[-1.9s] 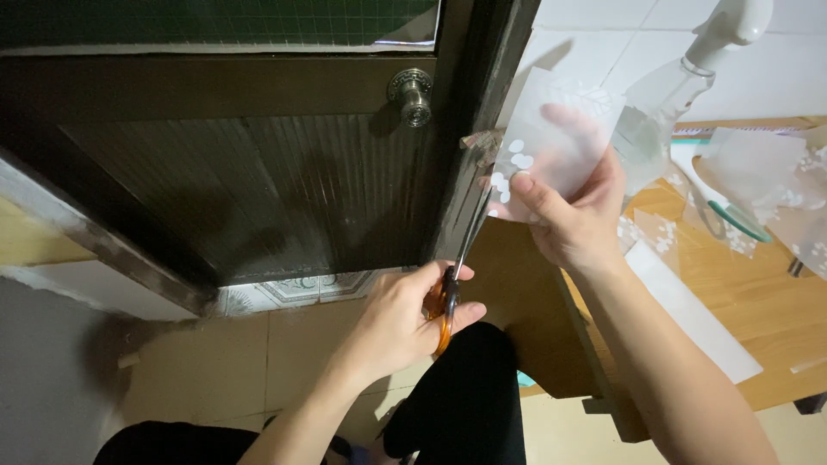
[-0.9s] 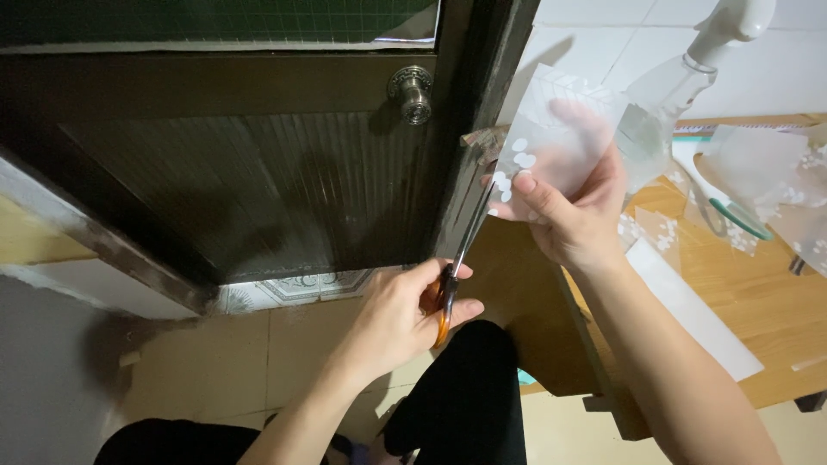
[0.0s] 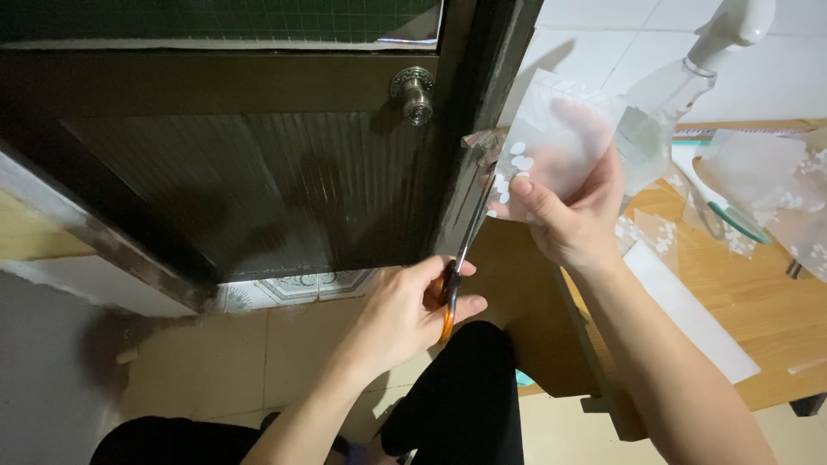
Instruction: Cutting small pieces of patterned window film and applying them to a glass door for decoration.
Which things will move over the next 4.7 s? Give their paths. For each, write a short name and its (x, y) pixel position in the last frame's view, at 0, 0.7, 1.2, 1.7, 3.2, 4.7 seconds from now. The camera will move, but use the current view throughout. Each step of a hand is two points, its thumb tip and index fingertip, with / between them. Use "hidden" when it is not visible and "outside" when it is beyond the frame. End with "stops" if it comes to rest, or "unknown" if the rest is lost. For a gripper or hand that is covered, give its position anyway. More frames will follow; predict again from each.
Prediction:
orange-handled scissors: (457, 266) (452, 268) (455, 262) (454, 260) (369, 244) (341, 239)
small frosted patterned film piece: (552, 150) (547, 152) (532, 169) (528, 172) (508, 232) (475, 246)
left hand: (484, 308)/(472, 278) (479, 314)/(470, 280) (484, 307)/(472, 272) (481, 303)/(470, 270) (461, 275)/(430, 237) (409, 260)/(390, 236)
right hand: (516, 183)/(560, 110) (514, 187)/(556, 109) (500, 207)/(540, 125) (492, 209)/(539, 126) (490, 254)/(516, 173) (466, 236)/(462, 178)

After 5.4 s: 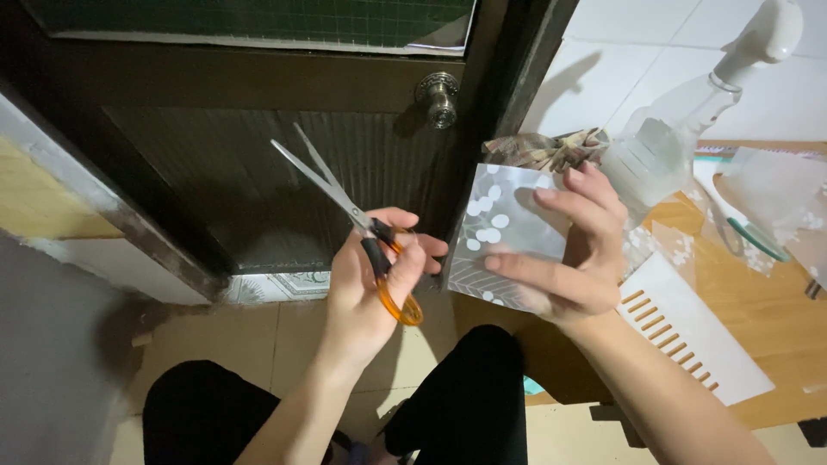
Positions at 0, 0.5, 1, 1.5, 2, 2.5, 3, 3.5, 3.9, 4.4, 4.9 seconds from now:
orange-handled scissors: (366, 230) (390, 232) (416, 239) (451, 273) (459, 273) (459, 274) (458, 273) (457, 273) (456, 271) (456, 269) (444, 267)
small frosted patterned film piece: (509, 238) (510, 225) (524, 193) (535, 187) (537, 186) (539, 186) (538, 186) (535, 184) (535, 185) (534, 184) (520, 187)
left hand: (418, 250)/(412, 225) (456, 251)/(430, 230) (458, 274)/(442, 241) (476, 312)/(468, 285) (482, 306)/(472, 278) (483, 310)/(473, 281) (479, 300)/(473, 280) (479, 303)/(470, 280) (478, 297)/(468, 278) (476, 296)/(470, 279) (473, 303)/(461, 276)
right hand: (501, 287)/(486, 266) (531, 219)/(528, 173) (482, 204)/(515, 176) (502, 193)/(532, 170) (499, 195)/(525, 170) (498, 197)/(527, 175) (492, 195)/(522, 173) (495, 199)/(528, 174) (495, 198)/(529, 171) (501, 196)/(533, 172) (496, 192)/(528, 168)

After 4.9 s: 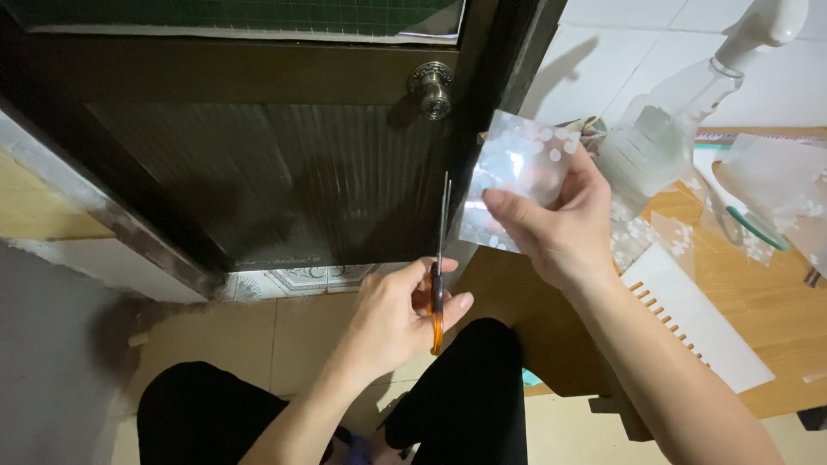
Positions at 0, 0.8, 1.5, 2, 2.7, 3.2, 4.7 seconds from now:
orange-handled scissors: (438, 265) (455, 269) (453, 267) (454, 266) (451, 261) (450, 258) (458, 243)
small frosted patterned film piece: (516, 181) (534, 176) (533, 174) (534, 175) (524, 181) (524, 185) (519, 185)
left hand: (469, 301)/(456, 273) (474, 302)/(459, 278) (471, 295)/(453, 287) (474, 295)/(455, 285) (472, 292)/(457, 268) (469, 291)/(452, 274) (476, 281)/(459, 278)
right hand: (490, 186)/(523, 160) (498, 195)/(542, 135) (494, 192)/(542, 135) (497, 193)/(542, 136) (485, 201)/(533, 141) (481, 204)/(543, 122) (488, 187)/(535, 123)

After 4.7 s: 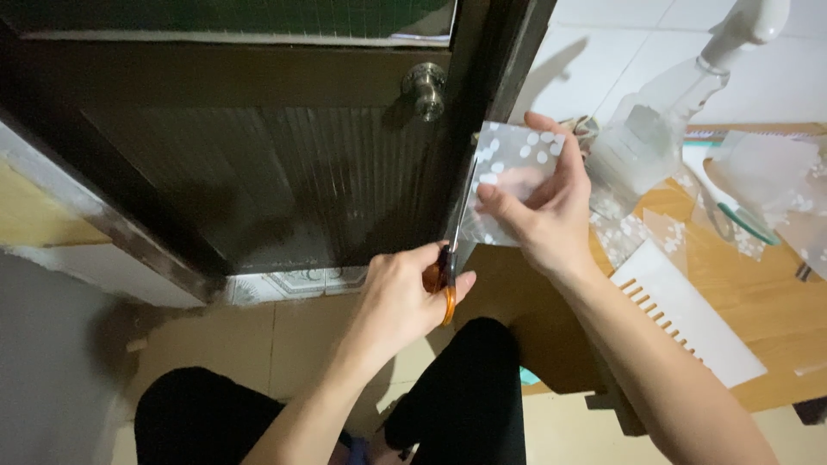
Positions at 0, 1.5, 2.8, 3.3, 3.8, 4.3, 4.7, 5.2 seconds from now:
orange-handled scissors: (452, 243) (455, 236) (453, 227) (370, 201) (400, 216) (403, 211) (426, 231) (452, 266)
small frosted patterned film piece: (510, 185) (508, 192) (506, 200) (518, 194) (515, 191) (510, 188) (528, 169) (529, 170)
left hand: (470, 280)/(454, 277) (478, 268)/(460, 248) (474, 256)/(466, 237) (420, 219)/(413, 196) (456, 253)/(444, 216) (458, 235)/(442, 207) (466, 267)/(461, 239) (471, 305)/(465, 277)
right hand: (480, 187)/(526, 123) (477, 200)/(521, 129) (464, 208)/(509, 130) (485, 196)/(534, 120) (488, 191)/(528, 127) (466, 208)/(502, 147) (483, 201)/(540, 110) (487, 199)/(540, 111)

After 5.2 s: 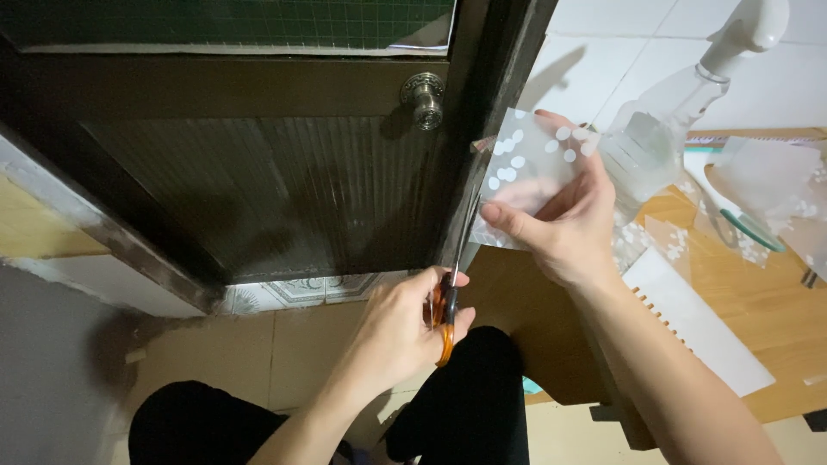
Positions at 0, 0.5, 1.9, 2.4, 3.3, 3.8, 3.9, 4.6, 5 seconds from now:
left hand: (472, 318)/(465, 289) (468, 317)/(459, 290) (467, 311)/(460, 289) (472, 317)/(450, 306) (473, 313)/(457, 289) (473, 312)/(454, 293) (474, 315)/(456, 287) (474, 313)/(457, 292) (473, 312)/(463, 287)
right hand: (485, 210)/(538, 121) (490, 205)/(542, 118) (489, 206)/(542, 122) (487, 206)/(535, 124) (487, 205)/(535, 123) (490, 206)/(541, 128) (489, 207)/(543, 131) (490, 206)/(545, 156) (491, 205)/(541, 129)

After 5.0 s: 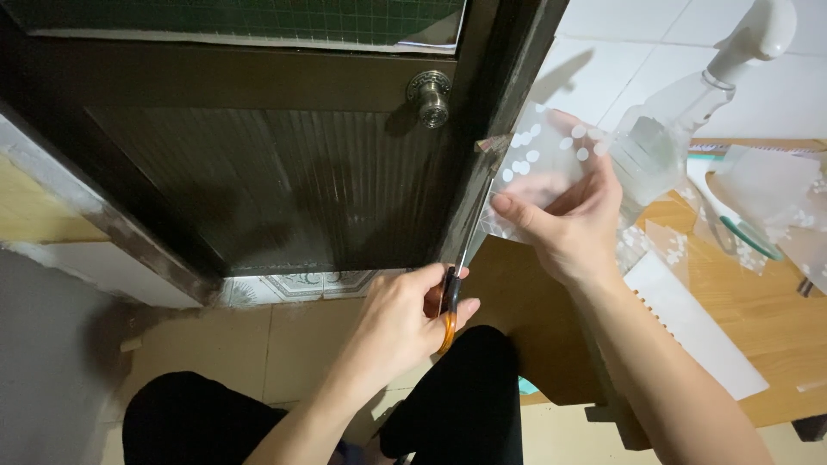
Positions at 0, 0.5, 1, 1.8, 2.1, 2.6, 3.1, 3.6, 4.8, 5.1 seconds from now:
orange-handled scissors: (455, 271) (407, 240) (399, 199) (402, 198) (416, 201) (455, 257) (460, 258) (457, 262) (396, 222) (400, 209)
small frosted patterned film piece: (541, 174) (516, 181) (521, 175) (500, 237) (499, 239) (510, 220) (513, 221) (511, 222) (539, 194) (526, 192)
left hand: (476, 306)/(466, 282) (458, 274)/(449, 239) (457, 220)/(443, 198) (465, 223)/(448, 193) (469, 227)/(452, 194) (490, 284)/(460, 246) (491, 291)/(466, 248) (485, 295)/(464, 253) (447, 251)/(436, 214) (465, 237)/(446, 201)
right hand: (498, 201)/(550, 128) (490, 222)/(512, 133) (480, 226)/(501, 150) (527, 176)/(537, 125) (465, 228)/(482, 186) (486, 205)/(517, 153) (493, 201)/(524, 147) (490, 202)/(523, 139) (513, 238)/(511, 217) (484, 230)/(484, 227)

